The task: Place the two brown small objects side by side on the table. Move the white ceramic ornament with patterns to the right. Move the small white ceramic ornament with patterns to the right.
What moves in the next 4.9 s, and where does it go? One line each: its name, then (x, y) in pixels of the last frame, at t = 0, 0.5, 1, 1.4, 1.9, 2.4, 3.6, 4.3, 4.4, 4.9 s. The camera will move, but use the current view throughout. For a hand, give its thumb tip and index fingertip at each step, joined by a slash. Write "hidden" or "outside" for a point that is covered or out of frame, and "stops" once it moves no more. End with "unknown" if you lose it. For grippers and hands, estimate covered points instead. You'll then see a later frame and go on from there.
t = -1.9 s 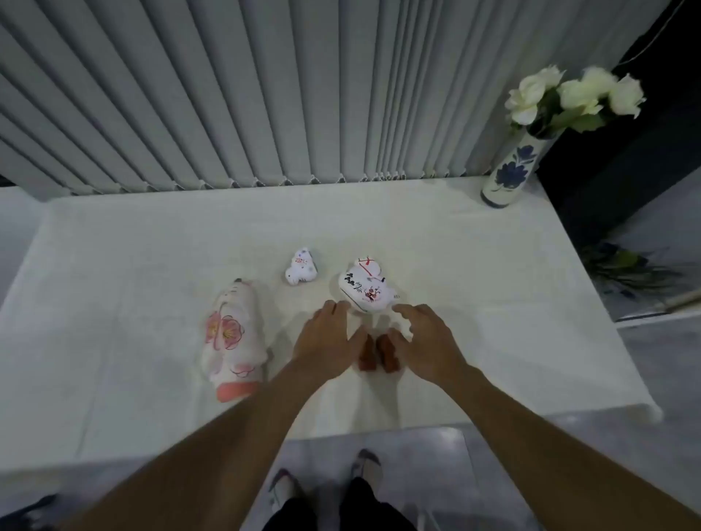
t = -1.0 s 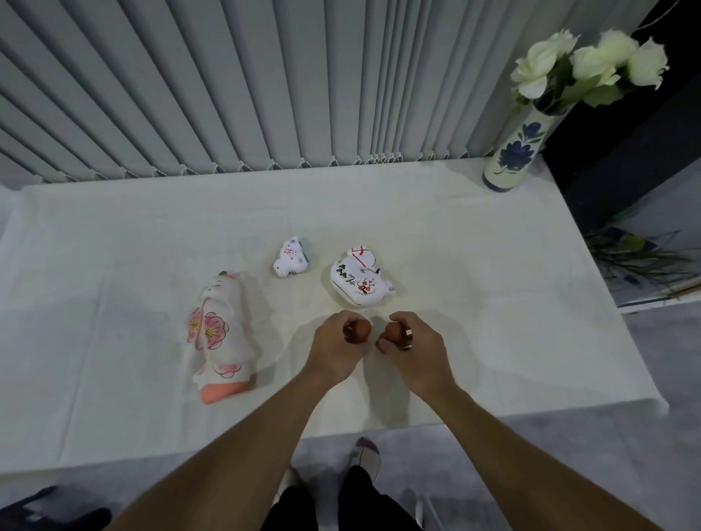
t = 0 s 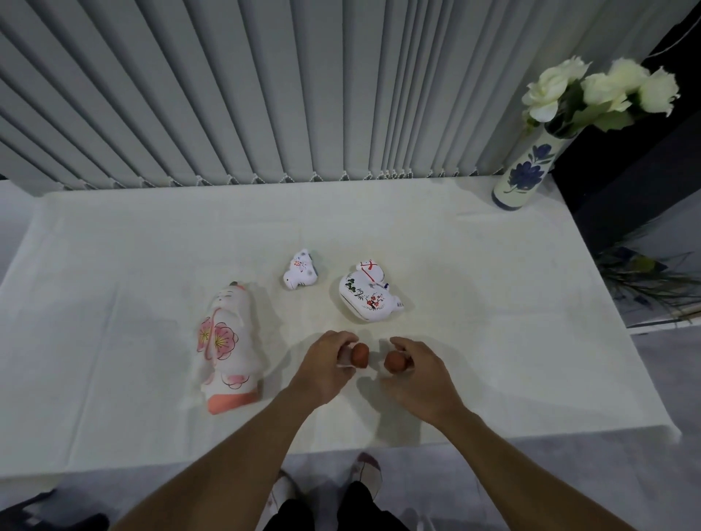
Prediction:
small white ceramic ornament: (300, 270) (300, 270) (300, 270) (300, 270) (300, 270) (300, 270) (321, 268) stops
left hand: (351, 369)/(357, 342) (327, 309)/(318, 284) (342, 328)/(319, 297) (343, 327)/(319, 295) (344, 330)/(319, 298) (335, 328)/(302, 294) (331, 330)/(300, 315) (319, 319)/(298, 290) (302, 296)/(298, 274) (204, 323)/(226, 344)
right hand: (380, 379)/(390, 343) (375, 292)/(391, 276) (346, 300)/(363, 281) (371, 309)/(382, 274) (372, 312)/(375, 279) (341, 264)/(353, 256) (322, 279)/(319, 266) (312, 264)/(308, 237) (296, 258)/(296, 233) (212, 332)/(236, 337)

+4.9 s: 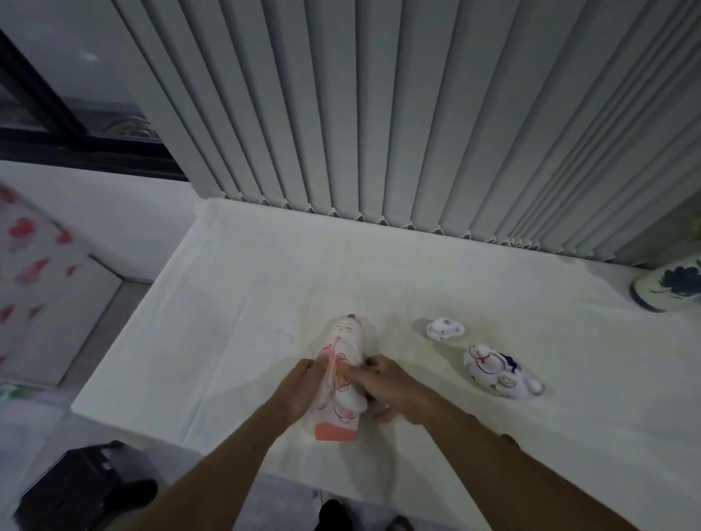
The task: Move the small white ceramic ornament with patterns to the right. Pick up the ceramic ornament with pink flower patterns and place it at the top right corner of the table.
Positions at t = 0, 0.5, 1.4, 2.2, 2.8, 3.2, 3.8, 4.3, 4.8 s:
ceramic doll with pink flowers: (340, 378) (343, 346) (350, 353) (351, 357) (350, 361) (350, 361) (361, 342) (511, 266) (626, 259)
left hand: (326, 351)/(335, 373) (330, 347)/(342, 335) (344, 384)/(343, 341) (341, 387)/(347, 349) (345, 418)/(332, 362) (344, 406)/(328, 337) (345, 390)/(360, 325) (489, 314)/(501, 257) (594, 300)/(605, 260)
right hand: (340, 364)/(353, 372) (332, 375)/(354, 333) (355, 402)/(356, 349) (358, 400)/(370, 351) (365, 439)/(387, 380) (358, 415)/(389, 356) (355, 392)/(371, 334) (490, 318)/(507, 268) (599, 303)/(617, 268)

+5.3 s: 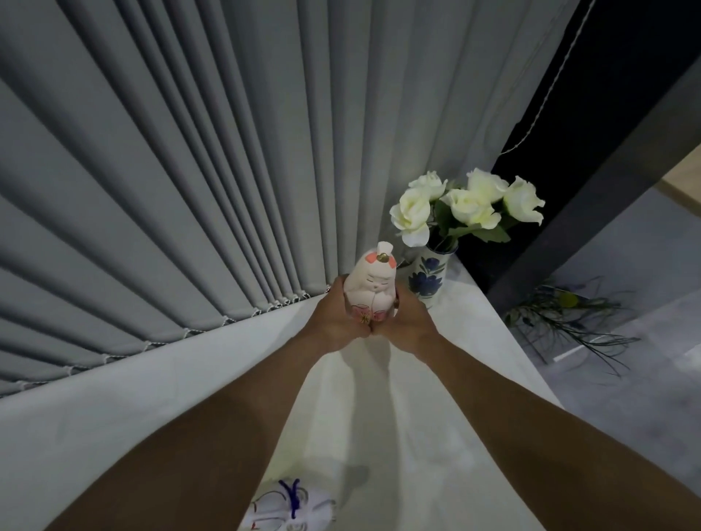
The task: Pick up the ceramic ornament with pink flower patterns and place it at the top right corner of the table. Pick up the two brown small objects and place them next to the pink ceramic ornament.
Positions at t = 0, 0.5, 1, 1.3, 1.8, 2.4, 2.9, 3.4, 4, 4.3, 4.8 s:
small brown figurine: outside outside outside outside outside outside outside outside (385, 392) (403, 337) (402, 325)
small brown figurine: outside outside outside outside outside outside outside outside (429, 402) (427, 339) (426, 327)
left hand: (372, 339)/(361, 286) (370, 326)/(357, 277) (366, 325)/(356, 275) (366, 326)/(357, 277) (350, 332)/(331, 292) (211, 530)/(210, 530) outside outside (389, 413)/(393, 407) (404, 351)/(410, 350) (406, 338)/(409, 335)
right hand: (364, 331)/(372, 287) (370, 328)/(376, 283) (366, 323)/(375, 284) (366, 325)/(375, 285) (363, 329)/(394, 297) (373, 513)/(363, 480) outside outside (425, 422)/(423, 414) (426, 349)/(424, 343) (428, 341)/(423, 330)

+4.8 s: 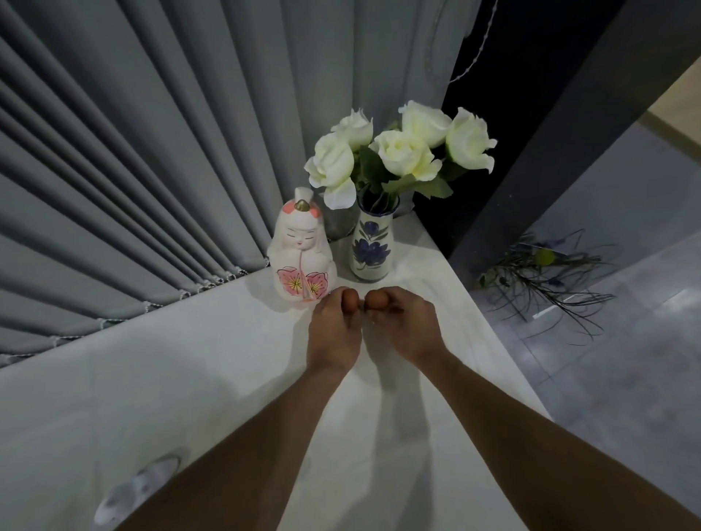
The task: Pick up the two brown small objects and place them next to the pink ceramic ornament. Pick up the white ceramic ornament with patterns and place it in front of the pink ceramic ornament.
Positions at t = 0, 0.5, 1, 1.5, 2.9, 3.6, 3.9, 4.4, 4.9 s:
white patterned ceramic ornament: (223, 509) (223, 509) (223, 509) (223, 509) (223, 509) (223, 509) (216, 509) (220, 506) (257, 436)
left hand: (352, 314)/(354, 312) (353, 314)/(352, 306) (346, 315)/(349, 309) (346, 313)/(352, 311) (330, 339)/(320, 311) outside/(142, 487) outside outside (236, 483)/(231, 458)
right hand: (376, 316)/(370, 305) (371, 314)/(371, 313) (371, 322)/(369, 315) (376, 317)/(373, 311) (369, 344)/(395, 310) outside/(269, 467) outside/(238, 492) outside/(235, 491) (271, 474)/(282, 424)

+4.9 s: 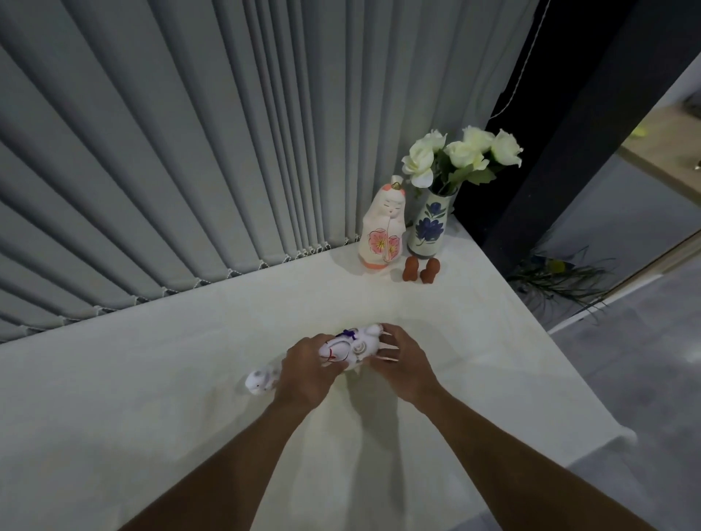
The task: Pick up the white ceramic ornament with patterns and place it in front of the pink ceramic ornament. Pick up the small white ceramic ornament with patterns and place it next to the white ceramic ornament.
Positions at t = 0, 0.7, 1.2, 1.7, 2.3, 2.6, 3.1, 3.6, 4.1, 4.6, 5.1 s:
white patterned ceramic ornament: (350, 347) (382, 289) stops
small white ceramic ornament: (263, 380) (263, 380) (263, 380) (263, 380) (263, 380) (263, 380) (263, 380) (263, 380) (268, 376) (272, 359) (323, 292)
left hand: (347, 362)/(342, 348) (390, 295)/(370, 292) (395, 298)/(377, 286) (392, 300)/(376, 284) (390, 295)/(373, 283) (389, 298)/(368, 281) (284, 325)/(284, 315) (262, 401)/(263, 358) (254, 396)/(269, 348) (285, 376)/(271, 350) (339, 304)/(326, 287)
right hand: (368, 363)/(373, 333) (404, 347)/(416, 316) (404, 348)/(415, 317) (403, 347)/(414, 317) (403, 349)/(414, 319) (404, 347)/(415, 315) (350, 386)/(367, 352) (343, 393)/(362, 356) stops

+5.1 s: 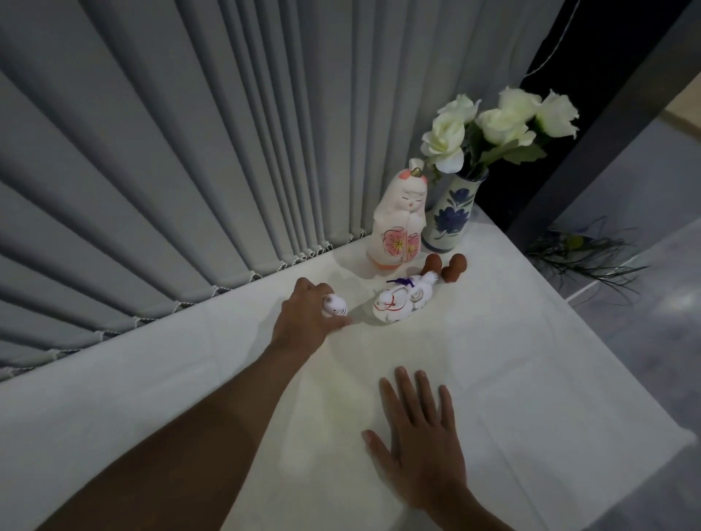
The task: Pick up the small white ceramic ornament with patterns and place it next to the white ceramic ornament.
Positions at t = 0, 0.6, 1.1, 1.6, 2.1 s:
left hand: (354, 321)/(336, 300) (361, 320)/(347, 293) (362, 317)/(343, 290) (362, 318)/(345, 295) (361, 318)/(343, 285)

